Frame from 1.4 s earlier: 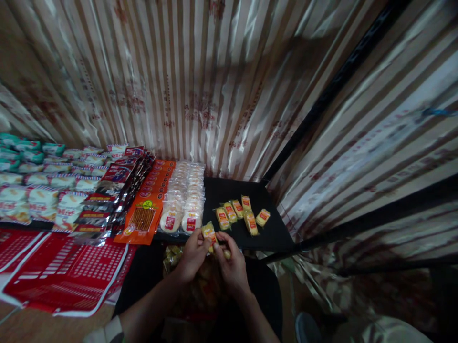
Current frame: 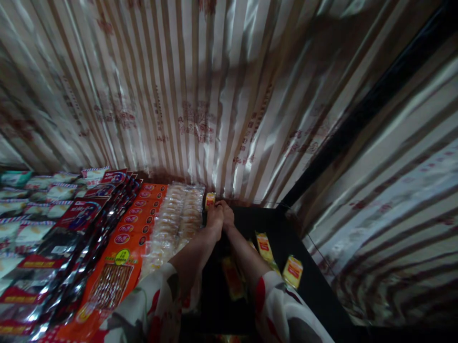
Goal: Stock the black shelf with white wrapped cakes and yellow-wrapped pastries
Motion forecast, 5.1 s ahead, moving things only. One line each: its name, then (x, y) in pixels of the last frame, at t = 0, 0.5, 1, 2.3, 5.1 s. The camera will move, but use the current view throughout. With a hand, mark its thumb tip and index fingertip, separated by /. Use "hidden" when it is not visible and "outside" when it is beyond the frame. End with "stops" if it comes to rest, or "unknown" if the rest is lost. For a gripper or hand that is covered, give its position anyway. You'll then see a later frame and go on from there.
yellow-wrapped pastry: (233, 278) (233, 278) (233, 278) (242, 301) (208, 204)
right hand: (218, 209)/(215, 207) (215, 207)/(211, 206) (226, 219)/(222, 214) (264, 326)/(248, 308) (219, 216)/(216, 213)

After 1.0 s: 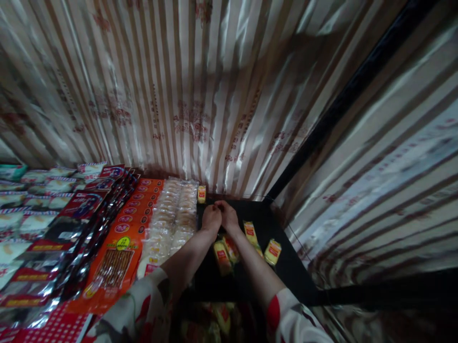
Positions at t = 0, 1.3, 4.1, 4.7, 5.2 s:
yellow-wrapped pastry: (223, 257) (230, 273) (202, 197) stops
left hand: (217, 211)/(221, 210) (223, 287)/(222, 258) unknown
right hand: (218, 210)/(214, 205) (245, 287)/(234, 275) (212, 207)/(209, 205) (260, 257)/(261, 251) (258, 264)/(264, 254)

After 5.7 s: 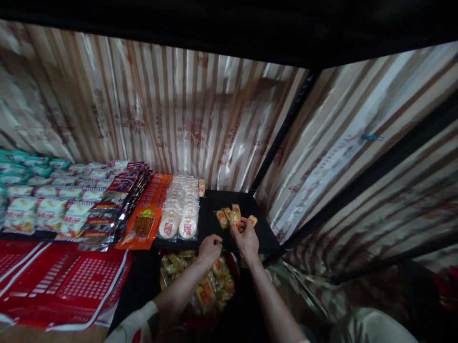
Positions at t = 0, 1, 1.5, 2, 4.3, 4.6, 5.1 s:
yellow-wrapped pastry: (222, 218) hidden hidden hidden (214, 223) (213, 215) (215, 212)
yellow-wrapped pastry: (235, 218) (220, 211) (213, 198) (204, 191) stops
left hand: (218, 244)/(222, 241) (213, 221)/(215, 219) unknown
right hand: (233, 222)/(239, 220) (219, 214)/(224, 210) (216, 202)/(218, 196) (208, 198)/(208, 192) (218, 224)/(217, 214) (218, 218)/(221, 214) (216, 213)/(219, 209)

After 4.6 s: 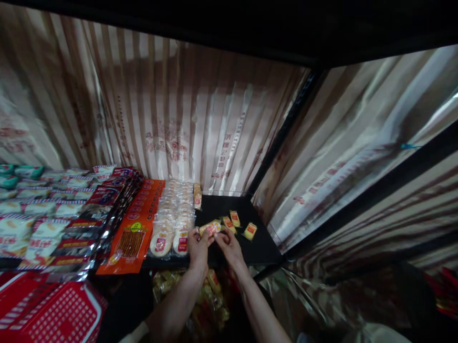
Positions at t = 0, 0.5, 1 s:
yellow-wrapped pastry: (210, 229) (213, 223) (205, 208)
left hand: (207, 230)/(201, 229) (208, 231)/(205, 229) (210, 221)/(205, 215)
right hand: (216, 233)/(219, 227) (214, 226)/(217, 221) (206, 212)/(206, 206)

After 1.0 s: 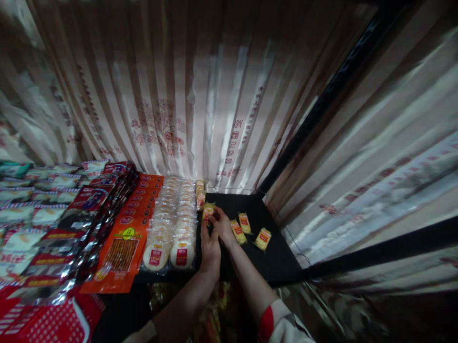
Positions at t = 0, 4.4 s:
yellow-wrapped pastry: (208, 212) (201, 201)
yellow-wrapped pastry: (238, 232) (204, 212)

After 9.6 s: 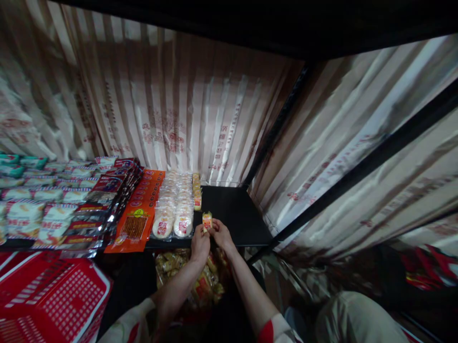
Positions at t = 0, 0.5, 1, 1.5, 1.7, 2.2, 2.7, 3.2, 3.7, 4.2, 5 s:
yellow-wrapped pastry: (207, 222) (202, 210) (199, 208) stops
yellow-wrapped pastry: hidden hidden hidden hidden hidden hidden (189, 268) (193, 266) (205, 240) (205, 216) (199, 209)
left hand: (206, 232)/(206, 225) (206, 226)/(203, 219) (204, 217)/(200, 212) (203, 216)/(198, 209) (203, 218)/(199, 211) (209, 236)/(209, 232) (183, 275)/(187, 267) unknown
right hand: (208, 228)/(208, 221) (203, 215)/(203, 208) (201, 212)/(202, 204) (200, 208)/(201, 201) (199, 209)/(202, 202) (209, 225)/(208, 219) (198, 273)/(195, 263) (202, 269)/(191, 256) (205, 245)/(206, 241) (208, 219)/(209, 209) (202, 216)/(203, 205)

